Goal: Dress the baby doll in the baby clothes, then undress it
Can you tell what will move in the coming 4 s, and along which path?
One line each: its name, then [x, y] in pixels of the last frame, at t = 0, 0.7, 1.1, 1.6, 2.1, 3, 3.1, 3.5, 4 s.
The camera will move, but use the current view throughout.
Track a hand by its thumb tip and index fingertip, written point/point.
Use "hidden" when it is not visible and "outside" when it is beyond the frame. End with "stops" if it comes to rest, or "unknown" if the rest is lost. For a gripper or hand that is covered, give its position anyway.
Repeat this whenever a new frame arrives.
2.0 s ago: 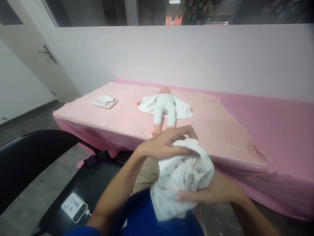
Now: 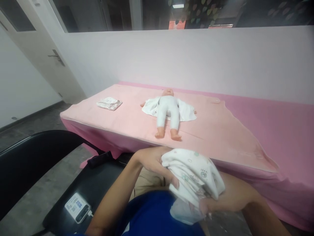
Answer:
white patterned baby pants: [193, 180] [185, 166] [189, 97] [171, 129] [167, 137] [170, 130] [170, 128] stops
left hand: [176, 197]/[183, 184] [174, 185]/[178, 172] [178, 96]/[180, 92] [161, 121]/[161, 119] [156, 130]/[156, 129] [159, 118]/[160, 115] [158, 120]/[159, 117] [171, 115]/[170, 114] [172, 117]/[173, 118]
right hand: [203, 213]/[180, 180] [189, 187]/[176, 151] [181, 94]/[176, 90] [166, 121]/[163, 120] [165, 129]/[163, 124] [167, 122]/[166, 118] [170, 120]/[170, 117] [177, 112]/[175, 111] unknown

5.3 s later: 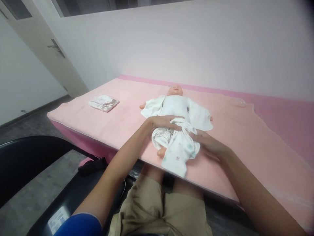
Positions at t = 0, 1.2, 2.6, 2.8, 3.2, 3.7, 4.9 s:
white patterned baby pants: [178, 143] [177, 138] [180, 153] [188, 156] [189, 159] [184, 150] [185, 141]
left hand: [182, 133]/[188, 128] [183, 132]/[185, 129] [179, 148]/[181, 143] [184, 155]/[180, 147] [184, 158]/[180, 148] [183, 148]/[183, 134] [179, 147]/[181, 133]
right hand: [188, 134]/[179, 135] [192, 142]/[182, 142] [181, 158]/[184, 152] [193, 164]/[194, 160] [198, 164]/[196, 156] [190, 149]/[187, 141] [189, 150]/[192, 140]

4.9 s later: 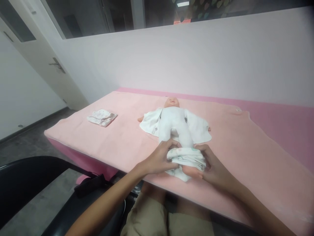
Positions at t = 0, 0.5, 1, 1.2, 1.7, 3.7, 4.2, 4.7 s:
white patterned baby pants: [185, 159] [184, 156] [177, 148] [176, 149] [175, 145] [174, 135] stops
left hand: [179, 166]/[181, 150] [178, 161]/[178, 147] [174, 136]/[171, 142] [164, 130]/[161, 137] [163, 122]/[160, 129] [168, 108]/[165, 114] [165, 109]/[162, 117] [166, 108]/[165, 114]
right hand: [191, 168]/[193, 157] [199, 148]/[199, 153] [177, 129]/[185, 135] [181, 132]/[192, 137] [187, 122]/[181, 127] [182, 109]/[188, 116] [182, 109]/[181, 117] unknown

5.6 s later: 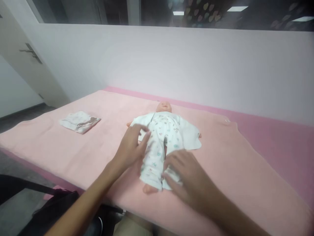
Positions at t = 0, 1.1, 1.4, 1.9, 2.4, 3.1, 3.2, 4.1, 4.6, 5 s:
white patterned baby pants: [162, 148] [162, 161] [165, 152] [165, 161] [164, 164] [163, 153] [163, 154] [164, 164] stops
left hand: [149, 133]/[149, 133] [153, 220]/[155, 203] [163, 193]/[166, 194] [167, 224]/[169, 221] [152, 126]/[151, 126] [157, 116]/[155, 115] [153, 120]/[152, 118] unknown
right hand: [166, 169]/[166, 170] [185, 208]/[186, 192] [185, 201]/[186, 195] [202, 227]/[202, 228] [187, 136]/[186, 135] [174, 115]/[175, 117] [178, 122]/[179, 122] [181, 153]/[182, 156] [183, 155]/[188, 156] [187, 151]/[186, 151]

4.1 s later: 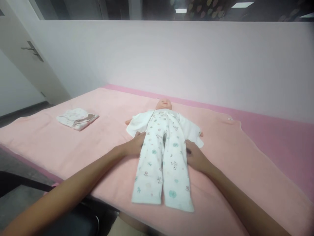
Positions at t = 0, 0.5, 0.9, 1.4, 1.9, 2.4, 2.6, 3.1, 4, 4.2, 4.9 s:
right hand: [180, 152]/[181, 155] [182, 154]/[187, 155] [186, 150]/[185, 150] [200, 141]/[205, 147] [169, 139]/[170, 140] [171, 110]/[177, 118] [170, 107]/[174, 113] [178, 132]/[179, 128] [183, 149]/[187, 149] [170, 140]/[172, 138] [167, 133]/[172, 138]

